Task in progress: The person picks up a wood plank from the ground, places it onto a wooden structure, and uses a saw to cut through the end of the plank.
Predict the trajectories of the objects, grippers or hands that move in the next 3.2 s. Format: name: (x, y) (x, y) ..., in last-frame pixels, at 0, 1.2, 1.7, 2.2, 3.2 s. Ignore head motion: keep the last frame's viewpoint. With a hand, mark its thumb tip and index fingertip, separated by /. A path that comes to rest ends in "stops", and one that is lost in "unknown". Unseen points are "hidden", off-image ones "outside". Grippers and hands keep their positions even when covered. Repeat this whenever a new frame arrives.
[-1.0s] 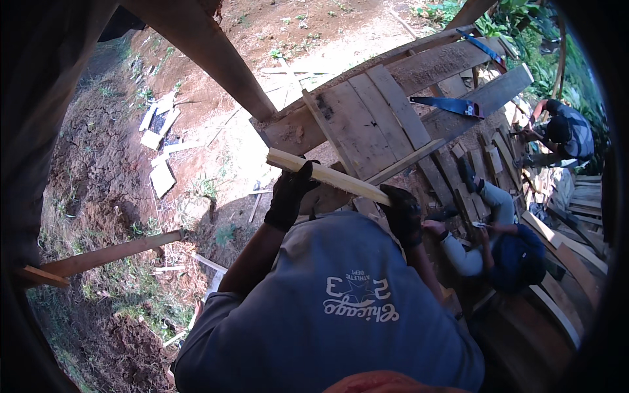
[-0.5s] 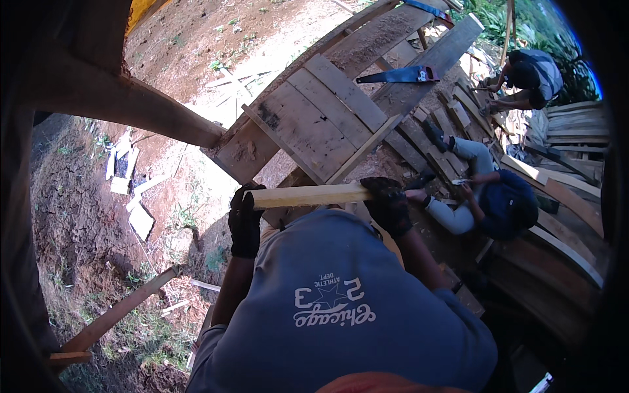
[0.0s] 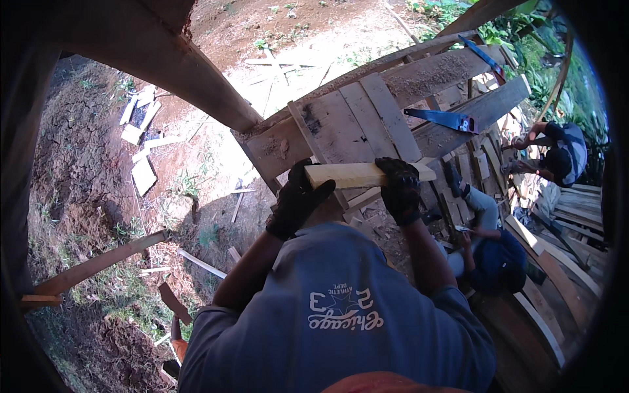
short pale wood plank: (366, 175) (339, 87) (337, 89) (335, 88) (349, 82)
left hand: (323, 182)/(299, 156) (146, 100)/(123, 101) (153, 89)/(124, 96) (160, 90)/(133, 91) (159, 64)/(119, 82)
right hand: (388, 175)/(381, 163) (344, 80)/(344, 82) (342, 83)/(342, 85) (339, 86)/(338, 85) (360, 193)/(360, 180)

